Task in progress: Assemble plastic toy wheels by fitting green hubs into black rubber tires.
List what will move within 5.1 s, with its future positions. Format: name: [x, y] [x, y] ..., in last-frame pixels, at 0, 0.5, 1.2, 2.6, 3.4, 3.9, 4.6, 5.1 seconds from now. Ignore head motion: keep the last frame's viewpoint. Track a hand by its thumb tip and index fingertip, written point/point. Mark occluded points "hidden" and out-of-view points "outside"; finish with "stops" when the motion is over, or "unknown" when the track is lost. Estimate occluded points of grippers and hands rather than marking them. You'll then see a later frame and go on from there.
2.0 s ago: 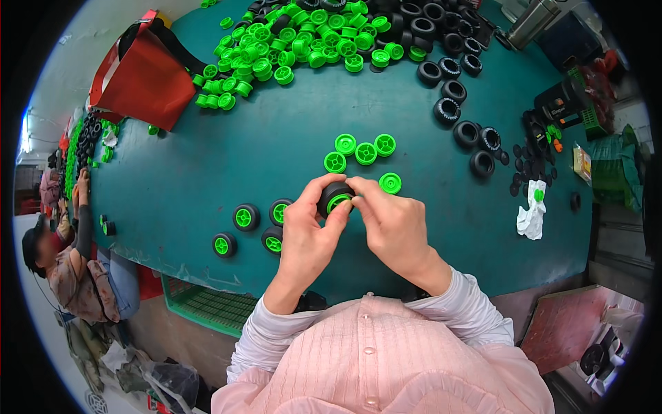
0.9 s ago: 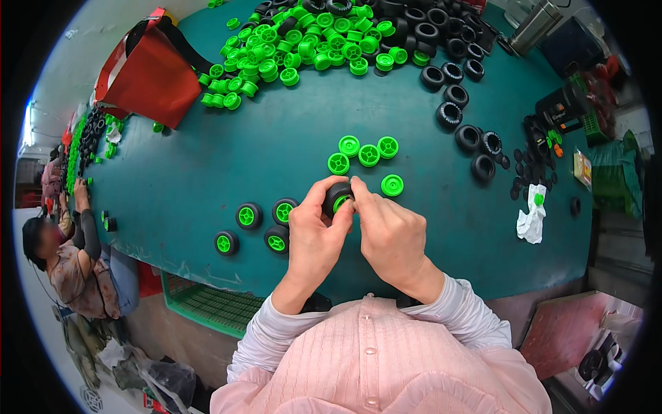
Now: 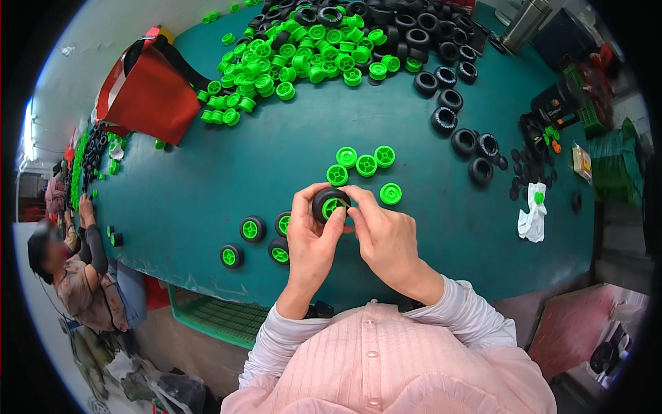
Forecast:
black toy wheel with green hub: [331, 205] [332, 210] [335, 205] [333, 209] [329, 202] [335, 205] [346, 211] [327, 210]
left hand: [342, 207]/[329, 184] [346, 217]/[343, 192] [349, 212]/[344, 185] [346, 216]/[341, 192] [339, 205]/[328, 181] [345, 208]/[337, 185] [326, 203]/[344, 186] [324, 210]/[323, 186]
right hand: [354, 213]/[351, 189] [356, 223]/[347, 191] [356, 216]/[350, 186] [357, 218]/[348, 192] [353, 208]/[349, 186] [355, 212]/[354, 187] [356, 210]/[357, 201] [348, 214]/[353, 204]

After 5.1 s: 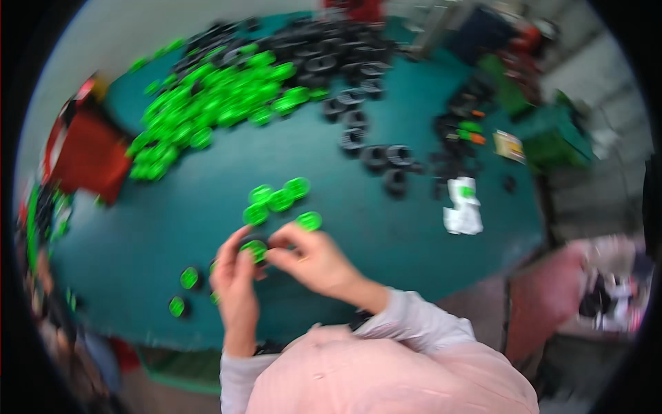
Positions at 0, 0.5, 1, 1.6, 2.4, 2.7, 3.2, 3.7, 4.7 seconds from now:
black toy wheel with green hub: [253, 249] [244, 244] [259, 242] [275, 241] [289, 256] [272, 258] [261, 262] [266, 263] [282, 257]
small yellow-handled screwdriver: hidden hidden hidden hidden [326, 272] [316, 281] [407, 244] [461, 217] [330, 285]
left hand: [251, 250]/[247, 227] [244, 244]/[241, 224] [266, 244]/[254, 222] [281, 241]/[267, 220] [310, 270]/[282, 233] [295, 263]/[272, 234] [286, 268]/[267, 240] [288, 269]/[271, 246] [303, 270]/[275, 234]
right hand: [272, 250]/[277, 239] [279, 237]/[274, 229] [279, 243]/[284, 244] [287, 243]/[288, 239] [292, 239]/[292, 247] [284, 241]/[279, 245] [270, 249]/[269, 256] [479, 182]/[486, 182] [289, 253]/[290, 251]

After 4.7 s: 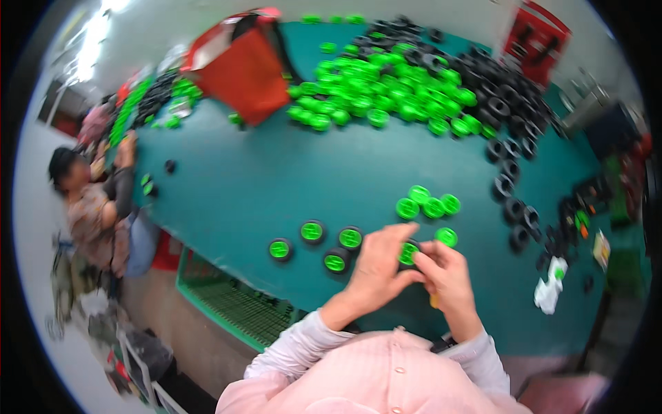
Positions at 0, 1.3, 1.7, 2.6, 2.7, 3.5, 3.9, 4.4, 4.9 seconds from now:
black toy wheel with green hub: [409, 254] [406, 262] [406, 262] [406, 262] [406, 262] [406, 262] [406, 262] [398, 262] [399, 260]
small yellow-handled screwdriver: [433, 297] hidden hidden [561, 327] [565, 326] hidden hidden hidden [432, 265]
black rubber tire: [170, 167] [169, 173] [269, 187] [587, 297] [587, 298] [593, 288] stops
left hand: [418, 274]/[417, 232] [177, 177]/[170, 174] [286, 208]/[268, 176] [327, 238]/[320, 221] [324, 236]/[314, 218] [339, 243]/[328, 214] [343, 256]/[316, 214] [364, 268]/[364, 246] [384, 252]/[399, 250]
right hand: [417, 253]/[416, 253] [466, 251]/[466, 248] [389, 224]/[390, 212] [586, 294]/[586, 294] [589, 298]/[586, 302] [584, 285]/[603, 288] [539, 254]/[545, 243] [392, 279]/[408, 247] [407, 261]/[410, 256]

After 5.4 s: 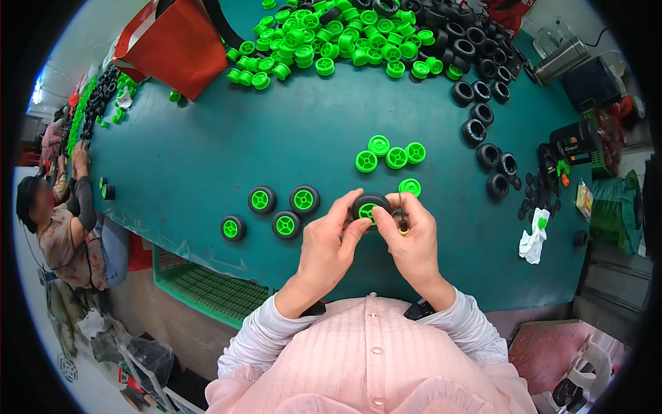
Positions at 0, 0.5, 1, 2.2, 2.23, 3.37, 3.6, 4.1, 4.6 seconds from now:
black toy wheel with green hub: [370, 211] [374, 212] [363, 208] [369, 211] [371, 211] [340, 215] [335, 220] [188, 229] [209, 230]
small yellow-handled screwdriver: [402, 223] [407, 224] [418, 223] [410, 245] [409, 245] [418, 217] [417, 219] hidden hidden
left hand: [359, 216]/[358, 195] [360, 207]/[365, 192] [377, 234]/[362, 183] [379, 239]/[361, 181] [380, 239]/[363, 181] [310, 191]/[359, 188] [328, 201]/[352, 196] [204, 218]/[186, 207] [216, 210]/[195, 193]
right hand: [373, 214]/[382, 209] [380, 210]/[384, 198] [379, 222]/[387, 194] [385, 216]/[382, 209] [385, 215]/[381, 209] [400, 219]/[395, 217] [398, 222]/[393, 221] [398, 202]/[414, 176] [485, 189]/[509, 184]

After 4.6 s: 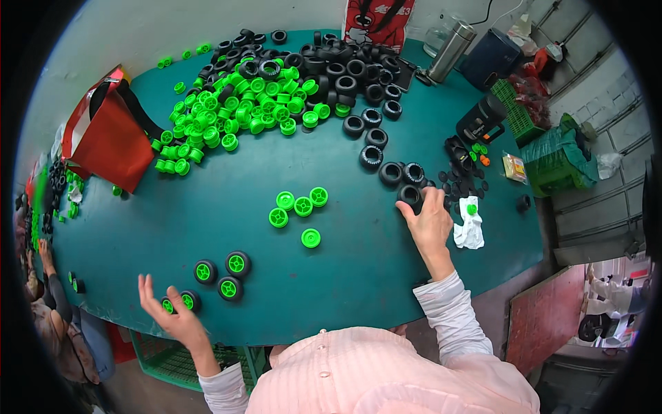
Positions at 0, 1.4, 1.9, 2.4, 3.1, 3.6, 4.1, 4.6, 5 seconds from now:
black toy wheel with green hub: [188, 301] [148, 352] hidden hidden hidden hidden hidden hidden hidden
three black and green toy wheels: [223, 275] [223, 275] [223, 268] [205, 280] [185, 351] hidden hidden hidden hidden
black tire with white lettering: [410, 198] [311, 273] [311, 273] [311, 273] [311, 273] [311, 273] [286, 268] [365, 240] [355, 248]
green plastic hub: [310, 238] [300, 238] [300, 238] [301, 238] [315, 234] [334, 249] [331, 254] stops
left hand: [170, 288]/[150, 276] [156, 343]/[135, 352] [258, 279]/[237, 242] [222, 278]/[199, 261] [173, 345]/[170, 351] [274, 291]/[267, 266] [271, 271]/[294, 255] [326, 273]/[314, 237] [334, 270]/[326, 238]
right hand: [400, 203]/[422, 190] [311, 244]/[309, 224] [306, 245]/[306, 224] [305, 246]/[306, 226] [316, 243]/[320, 222] [335, 260]/[336, 239] [319, 278]/[318, 242] [358, 256]/[368, 227] [350, 263]/[360, 233]

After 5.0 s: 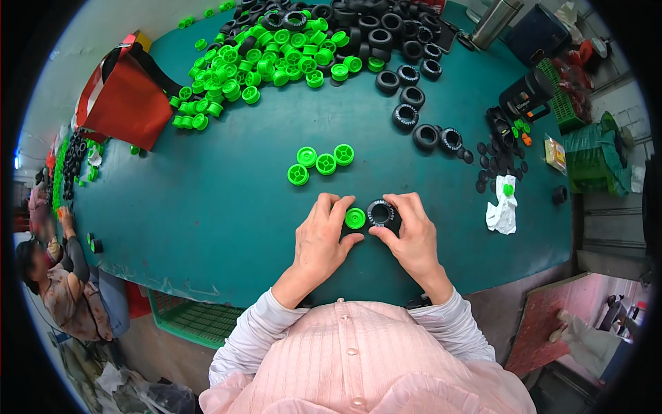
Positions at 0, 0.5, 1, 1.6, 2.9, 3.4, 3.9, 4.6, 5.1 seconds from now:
small yellow-handled screwdriver: hidden hidden hidden hidden [392, 193] [387, 189] [385, 195] [382, 201] [381, 201]
black tire with white lettering: [382, 214] [371, 213] [357, 221] hidden [280, 237] [284, 235] [282, 237] stops
green plastic hub: [355, 218] [350, 215] [326, 213] [298, 220] [361, 158] [361, 156] [362, 161] [357, 167] [357, 170]
left hand: [356, 235]/[350, 199] [348, 230]/[347, 196] [325, 225]/[325, 204] [307, 231]/[292, 199] [298, 241]/[274, 219] [302, 238]/[275, 217] [300, 239]/[275, 219] stops
right hand: [374, 230]/[388, 199] [366, 229]/[379, 201] [347, 239]/[362, 208] [312, 217]/[312, 205] [366, 154]/[358, 145] [372, 142]/[361, 146] [371, 149]/[360, 149] [367, 155]/[356, 157] [367, 156]/[356, 159]

